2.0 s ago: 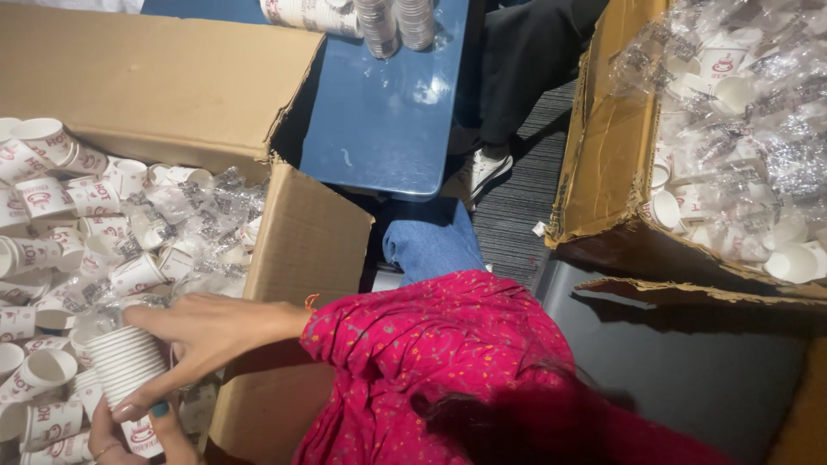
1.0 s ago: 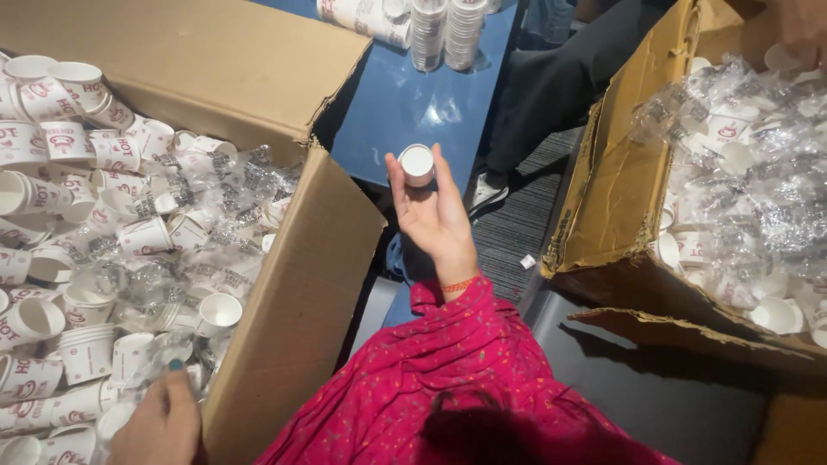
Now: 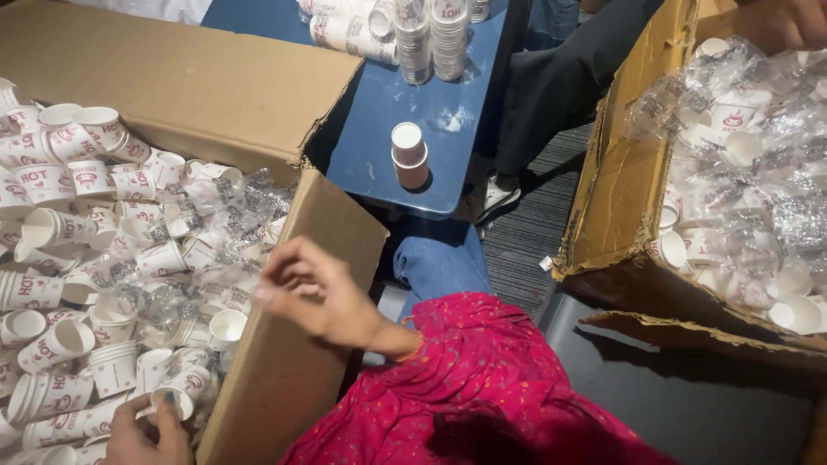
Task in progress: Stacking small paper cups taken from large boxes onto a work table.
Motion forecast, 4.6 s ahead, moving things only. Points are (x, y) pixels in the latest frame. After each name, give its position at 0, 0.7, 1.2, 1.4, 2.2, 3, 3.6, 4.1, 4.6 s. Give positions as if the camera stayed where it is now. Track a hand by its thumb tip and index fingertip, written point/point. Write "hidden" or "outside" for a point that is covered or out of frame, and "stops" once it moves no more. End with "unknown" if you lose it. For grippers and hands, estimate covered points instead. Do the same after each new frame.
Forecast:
few nested white paper cups: hidden hidden hidden (196, 326) (170, 378) (170, 323) (200, 271) (435, 87) (417, 127)
left hand: (167, 399)/(156, 404) (177, 400)/(162, 404) (194, 393)/(183, 406) (189, 394)/(177, 399) (162, 403)/(136, 405) (196, 378)/(186, 370) (200, 383)/(190, 370) (203, 386)/(189, 375) (199, 384)/(188, 376)
right hand: (265, 297)/(267, 272) (215, 354)/(205, 323) (249, 340)/(238, 324) (207, 346)/(199, 303) (155, 374)/(192, 353) (150, 330)/(162, 309) (214, 296)/(177, 266) (415, 111)/(449, 75) (387, 142)/(414, 106)

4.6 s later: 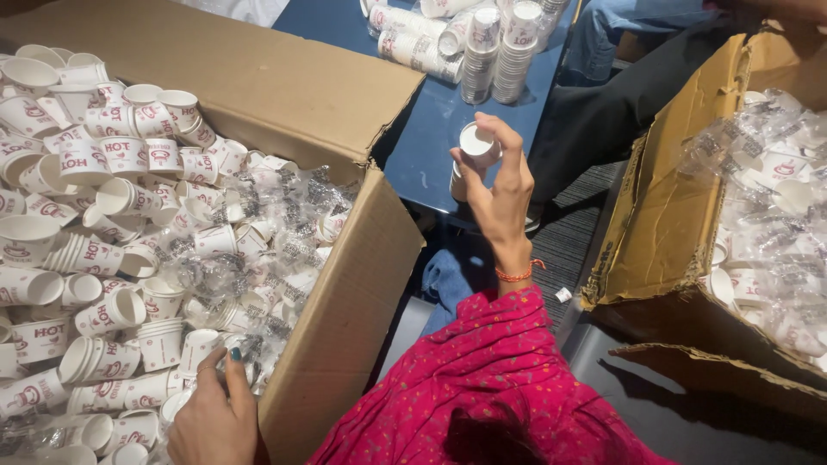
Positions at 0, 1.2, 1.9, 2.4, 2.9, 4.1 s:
few nested white paper cups: (478, 145) (456, 151) stops
crumpled clear plastic wrapper: hidden (215, 265) (215, 265) (206, 216) (221, 231) (221, 231)
right hand: (454, 153)/(488, 123) (350, 238)/(353, 225) (272, 336)/(265, 323) (223, 260)/(202, 232) (251, 285)/(249, 260) (277, 341)/(258, 324)

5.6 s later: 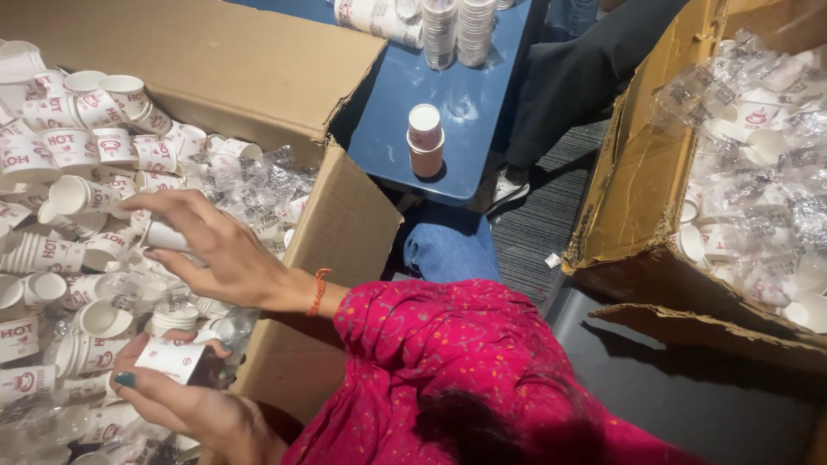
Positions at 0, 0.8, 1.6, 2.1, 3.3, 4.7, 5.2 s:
white paper cup with red print: (171, 362) (365, 134) (429, 130) (440, 117) stops
white paper cup with red print: (168, 235) (416, 122) hidden hidden hidden hidden hidden
short stack of paper cups: hidden hidden hidden hidden hidden (192, 305) (144, 266)
left hand: (134, 368)/(151, 340) (391, 139)/(359, 116) (445, 156)/(426, 129) (438, 181)/(397, 142) (425, 277)/(431, 270) (402, 289)/(388, 274) (244, 385)/(219, 363)
right hand: (158, 256)/(140, 213) (400, 143)/(418, 105) (434, 175)/(450, 126) (434, 183)/(471, 143) (312, 259)/(292, 250) (201, 318)/(186, 284) (144, 274)/(135, 235)

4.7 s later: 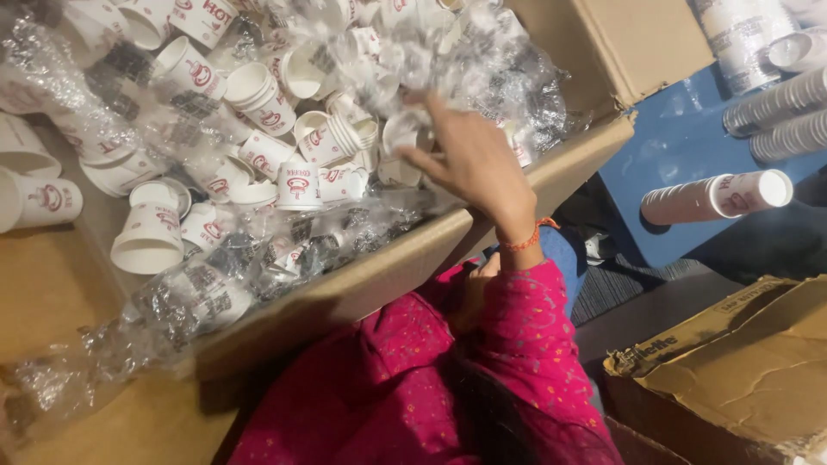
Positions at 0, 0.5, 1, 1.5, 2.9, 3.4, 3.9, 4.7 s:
short stack of paper cups: (407, 133) (453, 77) (363, 197) (297, 211) (373, 187) (362, 193) (349, 199) (359, 192)
left hand: (510, 277)/(513, 255) (433, 266)/(441, 233) (329, 224)/(325, 208) (318, 224)/(292, 223) (369, 188)/(361, 171) unknown
right hand: (404, 152)/(419, 109) (452, 86)/(475, 41) (380, 179)/(344, 127) (301, 95)/(313, 84) (377, 135)/(385, 105) (354, 142)/(358, 132) (334, 191)/(330, 162) (353, 161)/(365, 88)

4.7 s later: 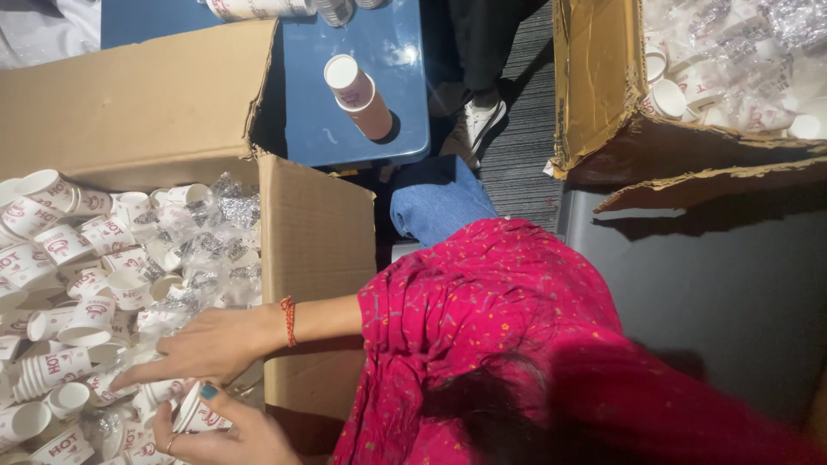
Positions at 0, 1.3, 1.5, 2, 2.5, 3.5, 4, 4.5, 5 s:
short stack of paper cups: (202, 411) (197, 420) (200, 412) outside (158, 411) (183, 398) (183, 395) (170, 401) (169, 400)
left hand: (212, 397)/(172, 408) (210, 402)/(142, 422) (212, 392)/(140, 411) (152, 458)/outside (180, 403)/(168, 418) (172, 396)/(167, 416) (180, 392)/(168, 411) (181, 400)/(157, 415) (191, 397)/(152, 410)
right hand: (199, 391)/(126, 377) (159, 423)/(199, 393) (150, 411)/(170, 385) (188, 424)/(145, 384) (204, 409)/(154, 391) (227, 360)/(183, 374) (222, 368)/(205, 360) (222, 372)/(186, 349) (208, 370)/(172, 347)

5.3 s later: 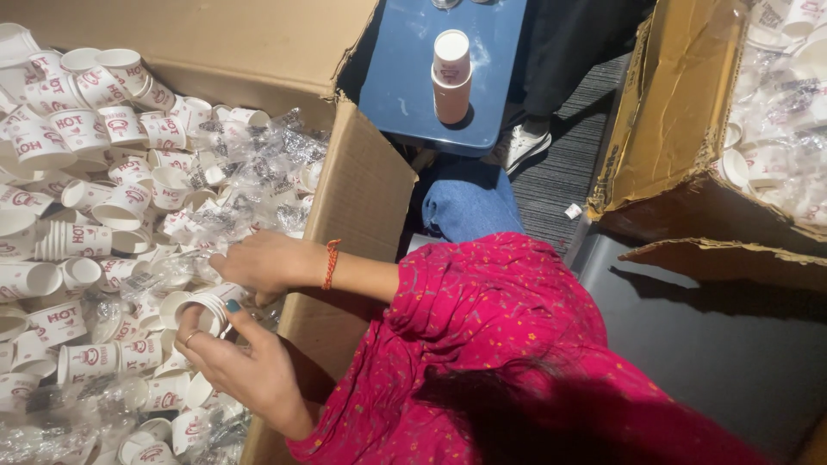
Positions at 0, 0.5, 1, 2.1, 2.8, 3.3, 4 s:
short stack of paper cups: (211, 309) (210, 307) (204, 310) (173, 312) (191, 289) (194, 269) (457, 22)
left hand: (236, 313)/(197, 310) (232, 313)/(201, 309) (222, 318)/(194, 320) (222, 323)/(170, 330) (255, 300)/(227, 301) (259, 300)/(223, 292) (260, 303)/(227, 289)
right hand: (261, 302)/(231, 268) (265, 311)/(208, 284) (237, 298)/(184, 266) (194, 313)/(222, 281) (186, 313)/(206, 274) (194, 298)/(181, 258) (435, 35)/outside

